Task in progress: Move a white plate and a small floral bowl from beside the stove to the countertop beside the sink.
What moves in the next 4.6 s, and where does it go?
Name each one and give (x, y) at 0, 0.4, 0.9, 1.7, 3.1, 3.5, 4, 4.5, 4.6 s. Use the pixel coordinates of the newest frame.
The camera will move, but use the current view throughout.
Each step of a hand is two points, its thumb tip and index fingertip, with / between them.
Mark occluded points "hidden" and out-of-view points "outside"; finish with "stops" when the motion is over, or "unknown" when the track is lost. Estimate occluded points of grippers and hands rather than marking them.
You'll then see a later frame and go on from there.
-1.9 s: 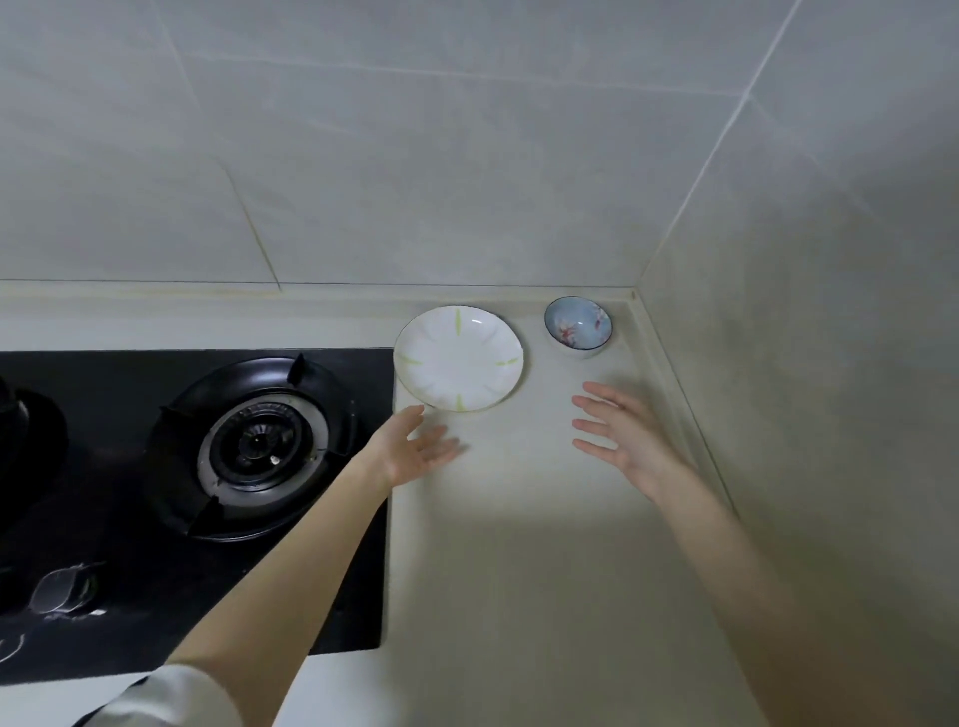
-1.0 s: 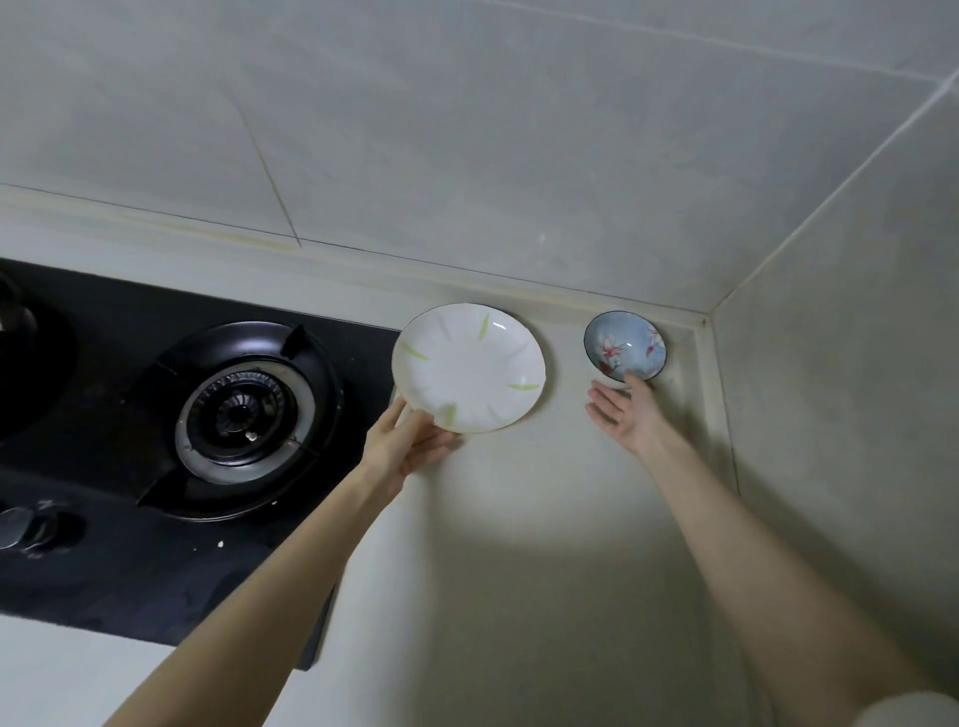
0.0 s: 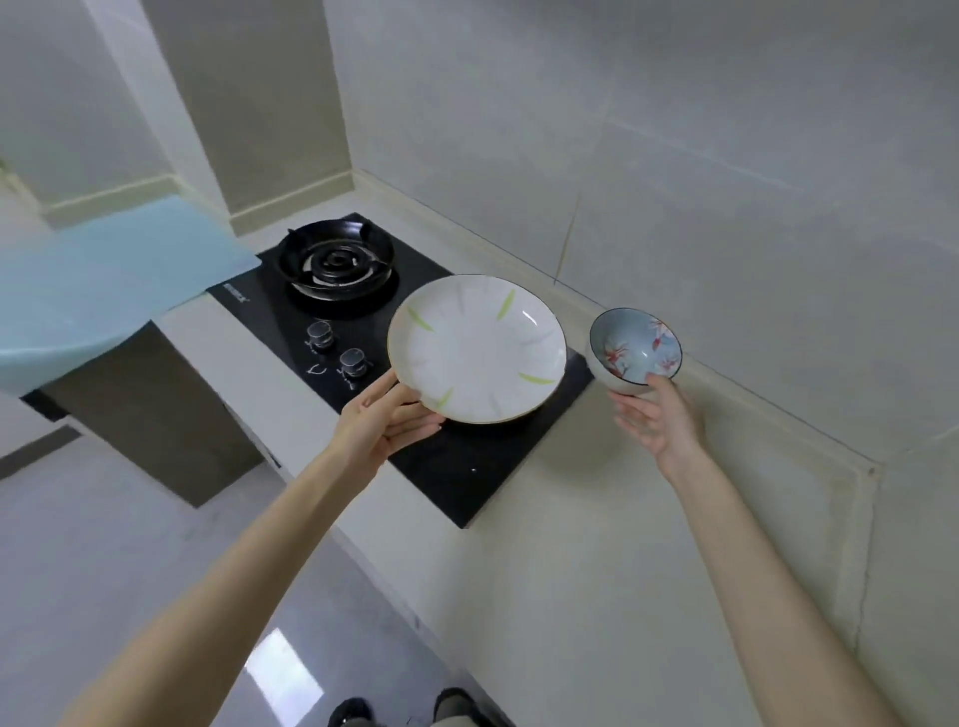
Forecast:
white plate with green streaks: (477, 348) (124, 383) outside hidden outside outside outside outside outside
small blue floral bowl: (634, 349) (345, 334) outside outside outside outside outside outside outside
left hand: (426, 388)/(421, 362) (71, 450)/(79, 413) outside outside outside outside outside outside outside
right hand: (641, 377)/(639, 377) (380, 355)/(377, 358) outside outside outside outside outside outside outside

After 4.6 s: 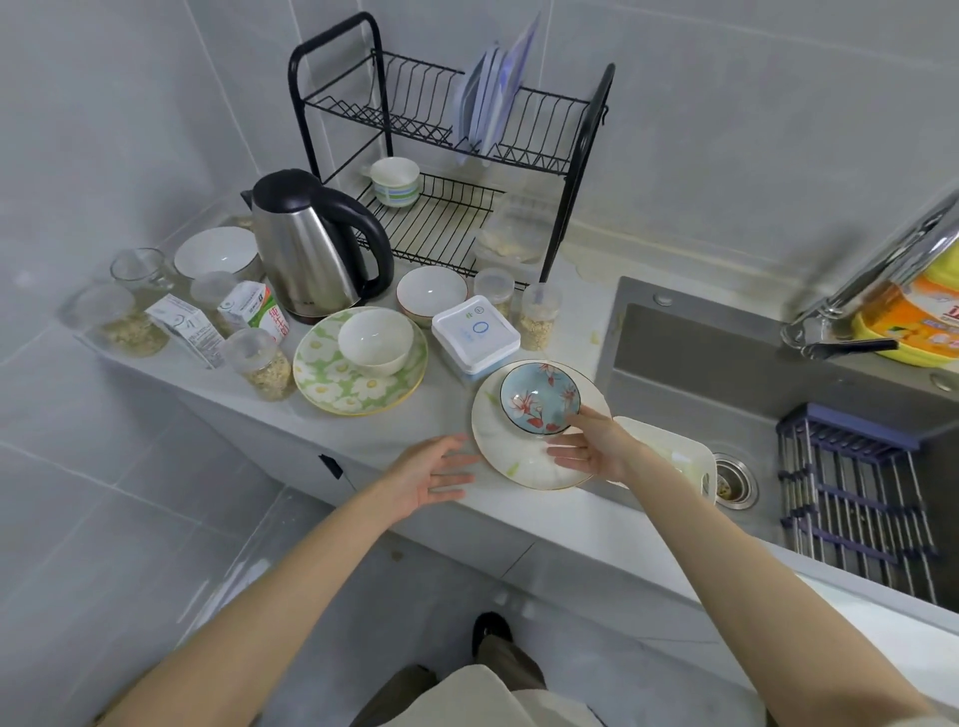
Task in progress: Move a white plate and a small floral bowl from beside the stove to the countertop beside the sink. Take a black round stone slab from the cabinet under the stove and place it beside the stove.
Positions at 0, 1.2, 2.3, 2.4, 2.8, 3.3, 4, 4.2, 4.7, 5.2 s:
small blue floral bowl: (539, 399) (526, 568) hidden hidden hidden hidden hidden hidden hidden hidden
left hand: (461, 443)/(467, 440) outside unknown
right hand: (557, 414)/(553, 409) outside unknown

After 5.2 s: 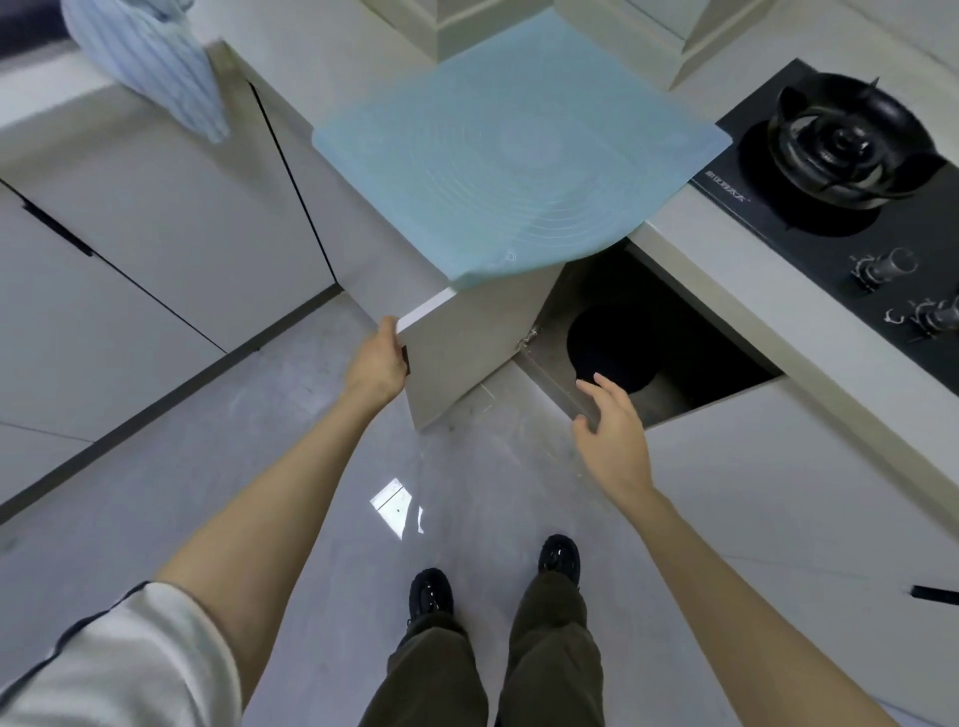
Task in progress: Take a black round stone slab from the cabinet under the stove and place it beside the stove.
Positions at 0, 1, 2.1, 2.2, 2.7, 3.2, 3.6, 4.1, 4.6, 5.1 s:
black round stone slab with handles: (614, 348) (614, 348) (608, 359) (608, 359) (586, 385) (576, 391) (571, 390) (576, 403) (614, 452) outside
wide white cabinet door with black handle: (472, 339) (503, 359) stops
left hand: (393, 345)/(395, 336) (539, 395)/(540, 386) (545, 387)/(549, 379) (541, 387)/(546, 380) (535, 401)/(536, 394) (543, 406)/(544, 400) (538, 404)/(536, 394) (535, 423)/(529, 417) (537, 473)/(520, 479) (562, 650)/(529, 649)
right hand: (583, 414)/(580, 377) (641, 425)/(638, 403) (583, 401)/(582, 379) (583, 400)/(583, 378) (570, 424)/(555, 407) (584, 450)/(568, 423) (586, 429)/(567, 417) (609, 459)/(578, 430) (645, 484)/(616, 475) outside/(712, 714)

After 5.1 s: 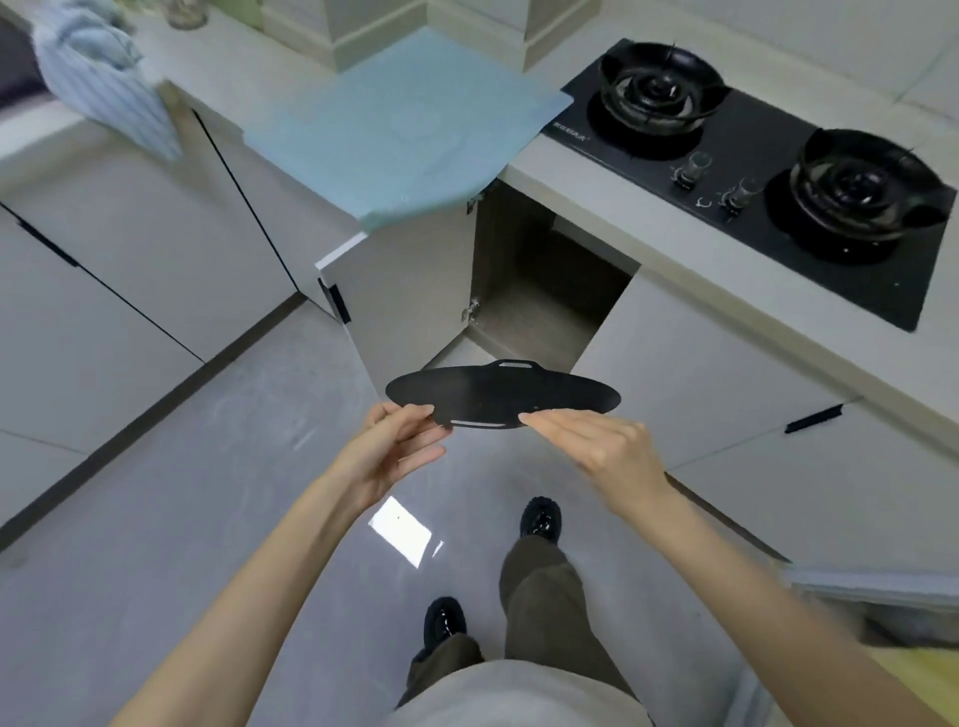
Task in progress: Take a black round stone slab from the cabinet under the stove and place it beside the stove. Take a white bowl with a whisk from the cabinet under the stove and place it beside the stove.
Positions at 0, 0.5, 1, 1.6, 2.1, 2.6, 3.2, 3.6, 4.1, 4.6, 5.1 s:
black round stone slab with handles: (502, 394) (636, 396) outside outside outside outside outside outside stops
left hand: (433, 407)/(410, 410) (557, 408)/(525, 403) outside outside outside outside outside outside (701, 242)/(686, 223) (396, 286)/(386, 270) (245, 230)/(242, 226)
right hand: (569, 411)/(526, 414) (758, 483)/(688, 471) outside outside outside outside outside outside (796, 278)/(767, 249) (522, 274)/(491, 248) (353, 264)/(328, 240)

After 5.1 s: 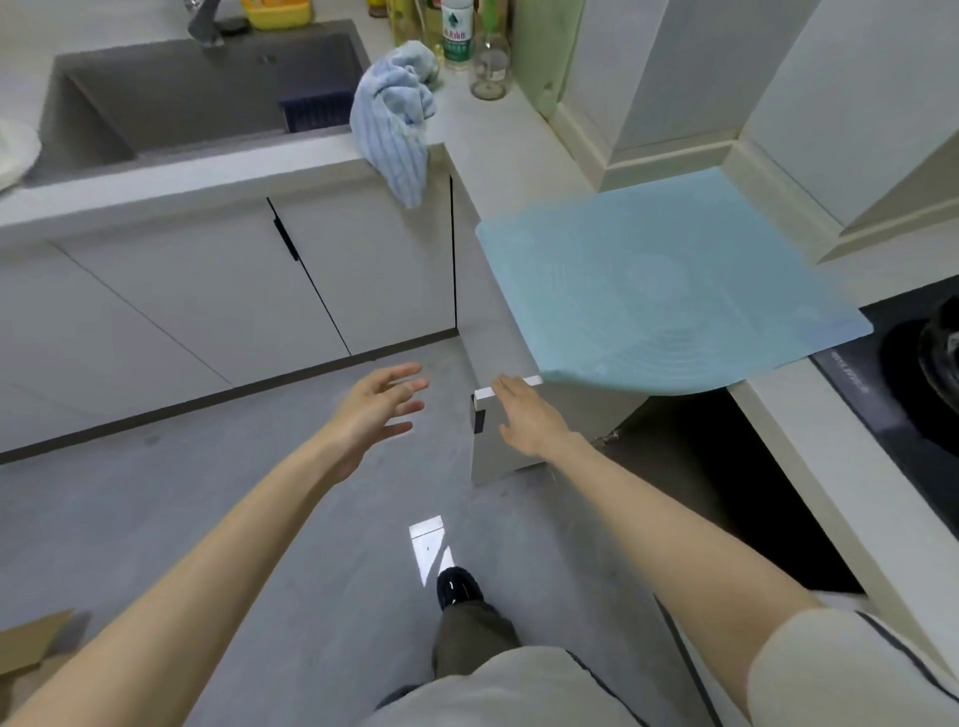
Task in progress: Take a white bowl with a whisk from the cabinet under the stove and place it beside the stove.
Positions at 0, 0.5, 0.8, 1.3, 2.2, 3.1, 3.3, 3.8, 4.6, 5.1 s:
wide white cabinet door with black handle: (547, 427) (545, 466) (622, 484) (664, 490) (686, 486) (588, 425) stops
left hand: (421, 384)/(422, 367) (469, 390)/(478, 381) (554, 426)/(567, 416) (711, 453)/(714, 442) (786, 490)/(786, 473) outside outside outside outside outside
right hand: (509, 421)/(499, 379) (539, 460)/(529, 449) (629, 560)/(627, 540) (727, 591)/(747, 541) (802, 630)/(811, 563) outside outside outside outside outside

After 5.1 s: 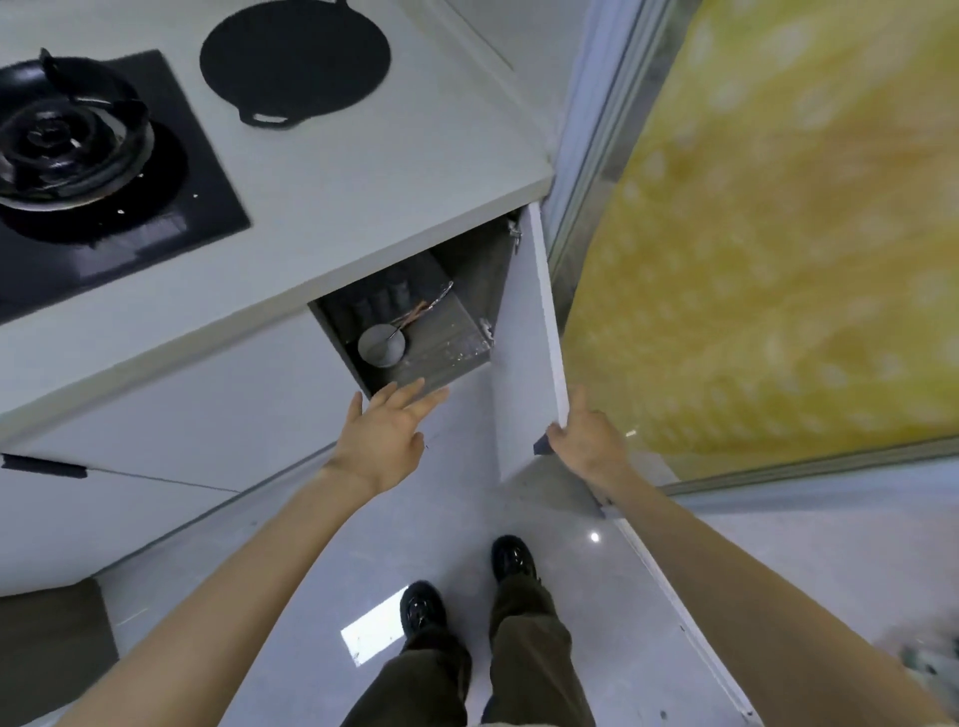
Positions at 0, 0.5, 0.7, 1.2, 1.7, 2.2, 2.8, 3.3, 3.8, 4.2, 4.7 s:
narrow white cabinet door with black handle: (529, 345) (576, 331) (580, 328) (592, 317) stops
white bowl: (381, 345) (381, 345) (381, 345) (381, 345) (381, 345) (381, 345) (385, 347) (410, 364) (429, 379) (437, 386) (447, 386)
wire whisk with orange handle: (399, 327) (399, 327) (399, 327) (399, 327) (399, 327) (399, 327) (398, 332) (411, 344) (424, 356) (428, 360) (427, 345)
left hand: (417, 426)/(442, 377) (515, 400)/(536, 359) (527, 390)/(545, 350) (479, 371)/(489, 340) (404, 363)/(414, 351) (408, 374)/(406, 363) (396, 380)/(393, 373) (405, 366)/(392, 351) (433, 374)/(422, 361) (442, 382)/(431, 374) (449, 376)/(421, 367)
right hand: (554, 423)/(570, 395) (684, 408)/(676, 354) (682, 414)/(680, 355) (593, 369)/(586, 336) (466, 356)/(457, 348) (438, 361)/(434, 355) (396, 354)/(398, 346) (428, 363)/(422, 352) (448, 371)/(435, 364) (458, 377)/(444, 369) (476, 369)/(459, 353)

